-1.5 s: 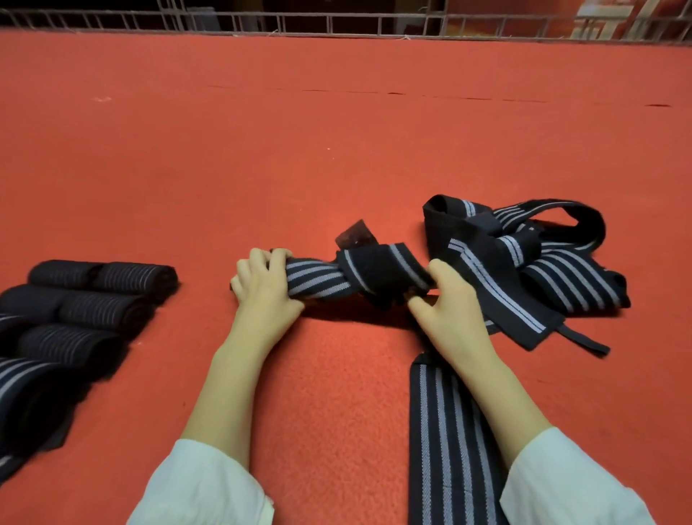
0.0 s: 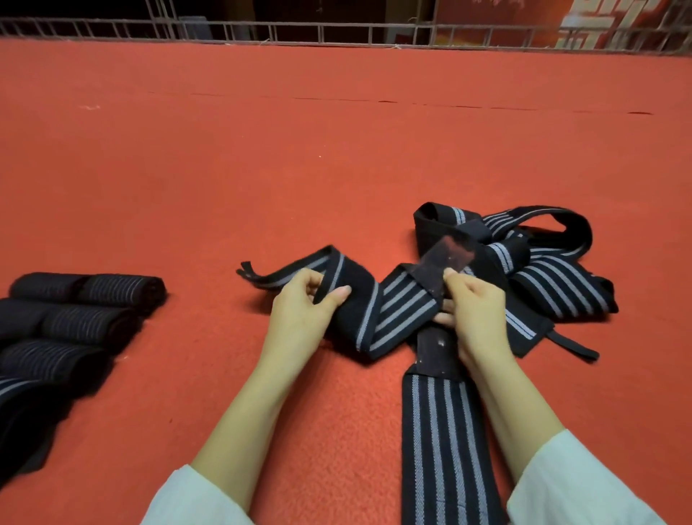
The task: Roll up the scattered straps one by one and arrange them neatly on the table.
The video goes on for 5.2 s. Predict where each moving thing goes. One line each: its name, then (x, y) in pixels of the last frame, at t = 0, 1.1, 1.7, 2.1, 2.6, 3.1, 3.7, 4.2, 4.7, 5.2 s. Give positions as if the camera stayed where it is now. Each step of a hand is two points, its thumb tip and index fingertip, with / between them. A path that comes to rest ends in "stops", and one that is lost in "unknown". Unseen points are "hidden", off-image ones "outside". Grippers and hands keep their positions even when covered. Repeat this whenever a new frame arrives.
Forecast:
black strap with four grey stripes: (357, 308) (356, 300) (344, 321) (259, 297) (118, 229) hidden (486, 524) (446, 475) (437, 466) (433, 451)
left hand: (344, 290)/(331, 289) (281, 257)/(268, 231) (343, 260)/(353, 242) (379, 271)/(369, 232) unknown
right hand: (447, 271)/(431, 291) (442, 271)/(453, 281) (417, 268)/(410, 263) (391, 243)/(373, 245) unknown

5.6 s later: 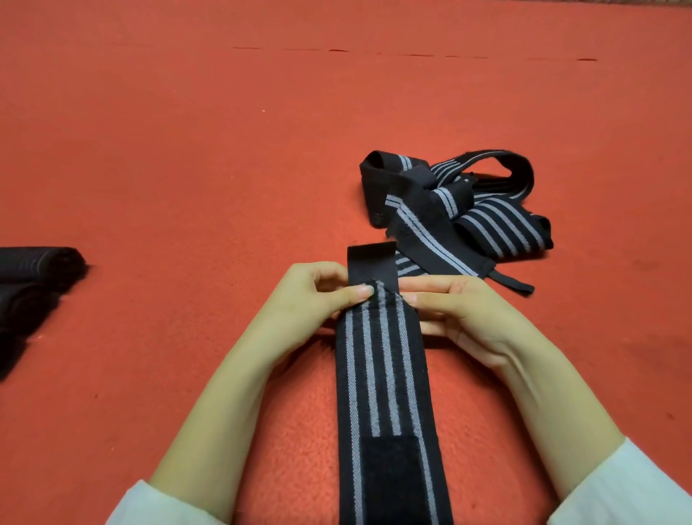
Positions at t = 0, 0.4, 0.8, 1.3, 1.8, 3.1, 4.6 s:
black strap with four grey stripes: (386, 390) (389, 389) (386, 385) (388, 382) (391, 385) (393, 378) (398, 362)
left hand: (371, 288)/(367, 293) (375, 297)/(375, 294) (370, 260)/(371, 263) (372, 256)/(357, 218) (388, 263)/(387, 260) (392, 287)/(401, 271) (390, 282)/(383, 255)
right hand: (403, 301)/(382, 286) (389, 310)/(381, 288) (383, 313)/(372, 288) (387, 283)/(380, 285) (387, 281)/(389, 277) (387, 290)/(370, 283) (402, 279)/(393, 260)

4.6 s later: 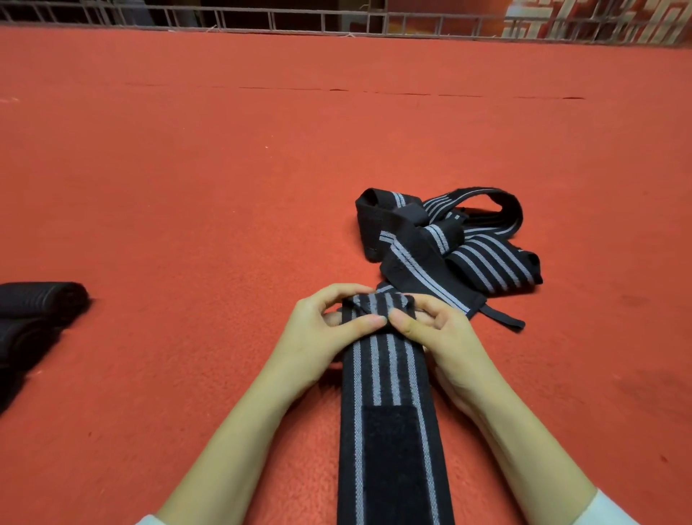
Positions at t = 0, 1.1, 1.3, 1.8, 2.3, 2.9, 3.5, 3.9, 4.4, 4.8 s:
black strap with four grey stripes: (389, 401) (393, 396) (389, 396) (388, 390) (390, 377) (386, 376) (390, 366) (390, 363) (389, 359) (388, 351)
left hand: (381, 320)/(375, 293) (381, 321)/(386, 295) (372, 289)/(384, 303) (386, 326)/(379, 300) (380, 318)/(380, 288) (373, 285)/(379, 296) (383, 315)/(381, 278) (379, 309)/(377, 273) (375, 285)/(372, 291) (380, 324)/(376, 285)
right hand: (392, 318)/(385, 297) (393, 298)/(381, 305) (386, 312)/(379, 304) (402, 305)/(380, 301) (390, 306)/(388, 289) (388, 315)/(383, 301) (390, 298)/(388, 289) (391, 317)/(392, 293) (402, 303)/(390, 294) (392, 308)/(393, 281)

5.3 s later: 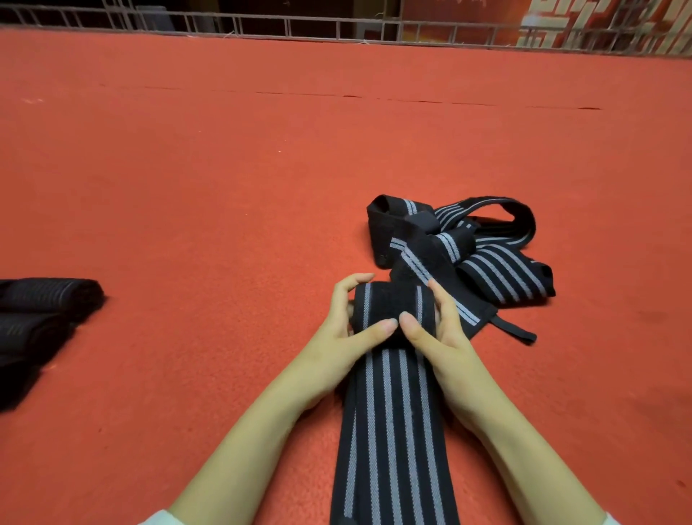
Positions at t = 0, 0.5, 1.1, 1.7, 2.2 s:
black strap with four grey stripes: (396, 352) (403, 350) (387, 347) (392, 331) (386, 337)
black strap with four grey stripes: (346, 460) (354, 436) hidden hidden hidden
left hand: (394, 325)/(376, 274) (402, 328)/(394, 289) (385, 327)/(377, 272) (387, 336)/(376, 287) (383, 296)/(381, 299)
right hand: (390, 310)/(413, 274) (406, 305)/(398, 301) (402, 300)/(401, 283) (397, 316)/(399, 292) (392, 330)/(400, 298)

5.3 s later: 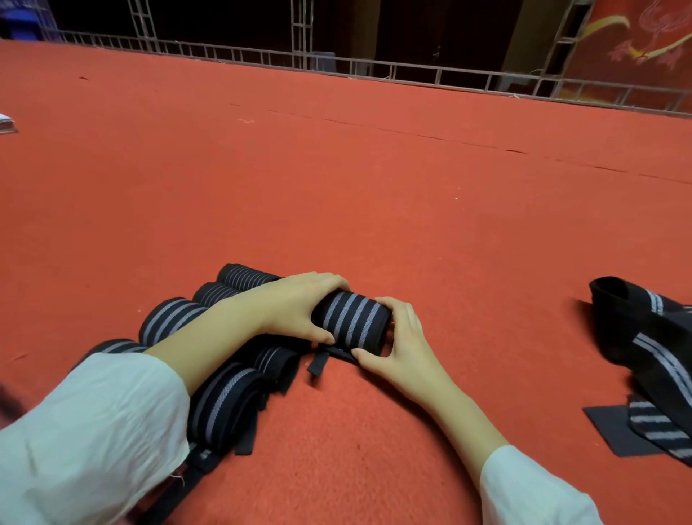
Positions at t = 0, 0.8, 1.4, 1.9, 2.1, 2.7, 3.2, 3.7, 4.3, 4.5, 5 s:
black strap with double centre stripe: (654, 352) (654, 352) (662, 370) (663, 375) outside (635, 451) (629, 458) (583, 420) (587, 461) (588, 446) (589, 438)
left hand: (340, 343)/(345, 295) (592, 375)/(600, 312) outside outside outside (674, 394)/(659, 348) outside/(682, 404) (574, 366)/(626, 332) outside (672, 361)/(664, 345) (689, 365)/(650, 357)
right hand: (353, 351)/(370, 299) (663, 400)/(668, 347) outside outside outside outside/(663, 442) (661, 403)/(634, 366) (677, 368)/(652, 353) (650, 387)/(671, 381) (676, 396)/(655, 373) outside/(691, 375)

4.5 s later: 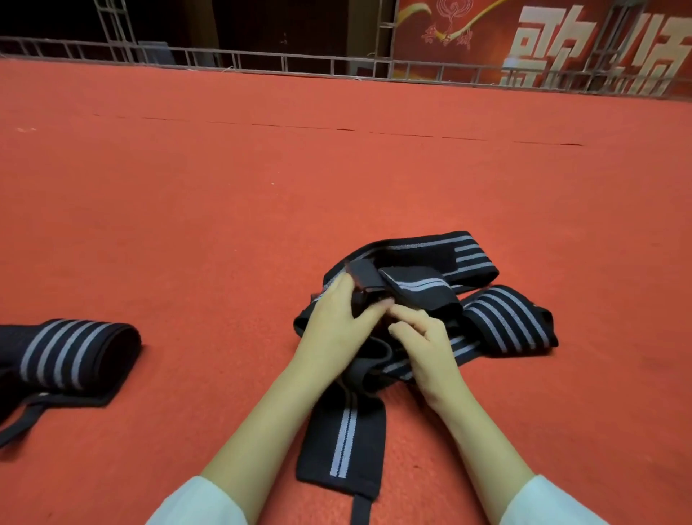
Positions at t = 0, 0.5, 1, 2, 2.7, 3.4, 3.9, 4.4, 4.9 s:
black strap with double centre stripe: (351, 395) (353, 387) (349, 378) (360, 385) (360, 372) (344, 339) (333, 405) outside hidden
black strap with double centre stripe: (422, 288) (443, 294) (432, 282) (434, 270) stops
black strap with four grey stripes: (419, 250) (419, 250) (419, 250) (419, 250) (345, 268) outside stops
left hand: (386, 298)/(381, 286) (382, 300)/(376, 299) (346, 285)/(340, 285) (350, 310)/(348, 312) (299, 300)/(299, 271) (342, 225)/(343, 234) (386, 140)/(425, 113) unknown
right hand: (386, 329)/(366, 315) (399, 301)/(398, 306) (424, 289)/(470, 255) (365, 340)/(362, 309) (383, 318)/(385, 298) (381, 304)/(384, 284) (323, 201)/(360, 122) (355, 216)/outside unknown

